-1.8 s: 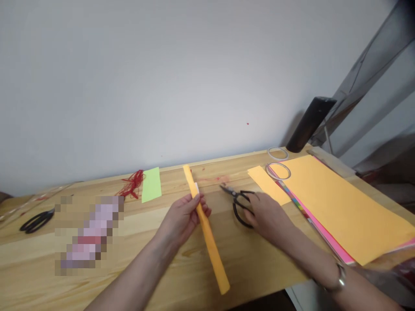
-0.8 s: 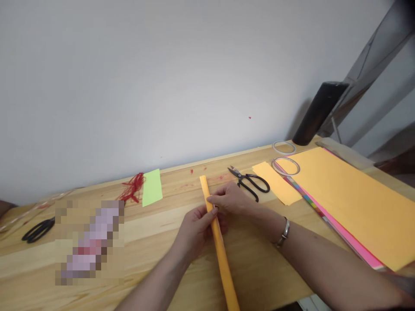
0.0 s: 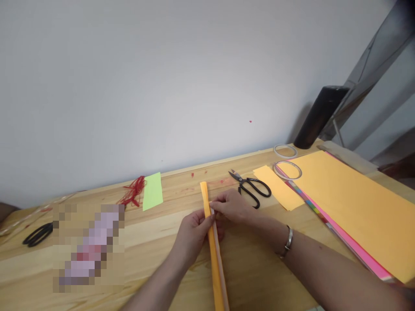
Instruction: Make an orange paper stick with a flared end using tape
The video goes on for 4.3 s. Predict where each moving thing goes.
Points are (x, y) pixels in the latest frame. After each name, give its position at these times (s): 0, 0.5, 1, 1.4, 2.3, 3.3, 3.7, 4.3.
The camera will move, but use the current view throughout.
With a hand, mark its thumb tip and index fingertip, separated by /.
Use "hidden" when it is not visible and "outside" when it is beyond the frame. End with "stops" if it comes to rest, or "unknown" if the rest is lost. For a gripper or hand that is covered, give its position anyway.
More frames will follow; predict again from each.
rolled orange paper stick: (214, 244) (214, 244) (215, 245) (216, 245) (220, 252) (218, 219) (211, 236) (212, 238)
left hand: (220, 214)/(219, 217) (220, 215)/(219, 217) (220, 214)/(220, 215) (219, 214)/(220, 216) (227, 226)/(227, 219) (220, 221)/(224, 222) (219, 214)/(219, 222) (214, 223)/(214, 226)
right hand: (213, 205)/(219, 213) (214, 203)/(218, 211) (212, 201)/(217, 212) (213, 204)/(218, 213) (212, 200)/(220, 210) (225, 181)/(231, 191) (218, 191)/(225, 202) (217, 195)/(225, 206)

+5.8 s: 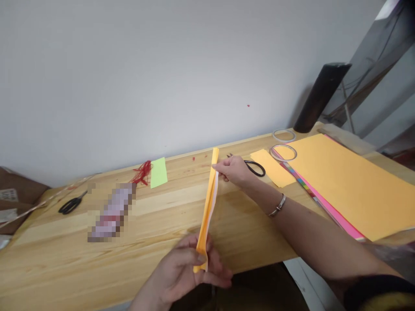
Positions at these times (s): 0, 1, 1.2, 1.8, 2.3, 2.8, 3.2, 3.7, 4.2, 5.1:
rolled orange paper stick: (208, 209) (209, 216) (209, 216) (213, 219) (212, 219) (214, 212) (217, 202) (218, 205) (199, 193) (188, 189)
left hand: (205, 260)/(210, 250) (209, 189)/(210, 180) (207, 188)/(208, 180) (205, 186)/(209, 188) (199, 181)/(200, 186) (198, 181)/(198, 188) (199, 182)/(202, 184) (201, 182)/(203, 186) (184, 177)/(183, 177) (170, 174)/(169, 172)
right hand: (213, 165)/(219, 173) (206, 174)/(212, 189) (203, 182)/(211, 191) (204, 189)/(211, 193) (199, 194)/(214, 200) (199, 193)/(209, 197) (198, 194)/(203, 189) (202, 191)/(205, 190) (205, 202)/(209, 205) (217, 224)/(225, 219)

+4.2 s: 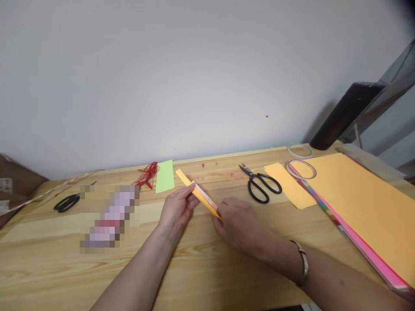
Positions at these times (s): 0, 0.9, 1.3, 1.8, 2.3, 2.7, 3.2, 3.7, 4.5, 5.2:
rolled orange paper stick: (211, 206) (199, 200) (205, 205) (206, 207) (219, 224) (228, 228) (229, 231) (227, 236) (229, 238) (225, 239)
black-handled scissors: (259, 181) (259, 181) (259, 181) (259, 181) (259, 181) (258, 176) stops
left hand: (194, 185)/(195, 186) (180, 180)/(180, 178) (186, 181)/(187, 179) (189, 181)/(187, 181) (204, 190)/(203, 192) (210, 192)/(210, 193) (214, 194)/(216, 194) (218, 196)/(216, 198) (219, 199)/(217, 196) (220, 200)/(219, 196)
right hand: (218, 216)/(221, 221) (233, 246)/(242, 241) (211, 206)/(220, 219) (220, 238)/(222, 238) (235, 191)/(243, 196) (263, 182)/(258, 181) (216, 191)/(212, 195) (216, 193)/(217, 195) (221, 194)/(217, 196) (222, 196)/(217, 200)

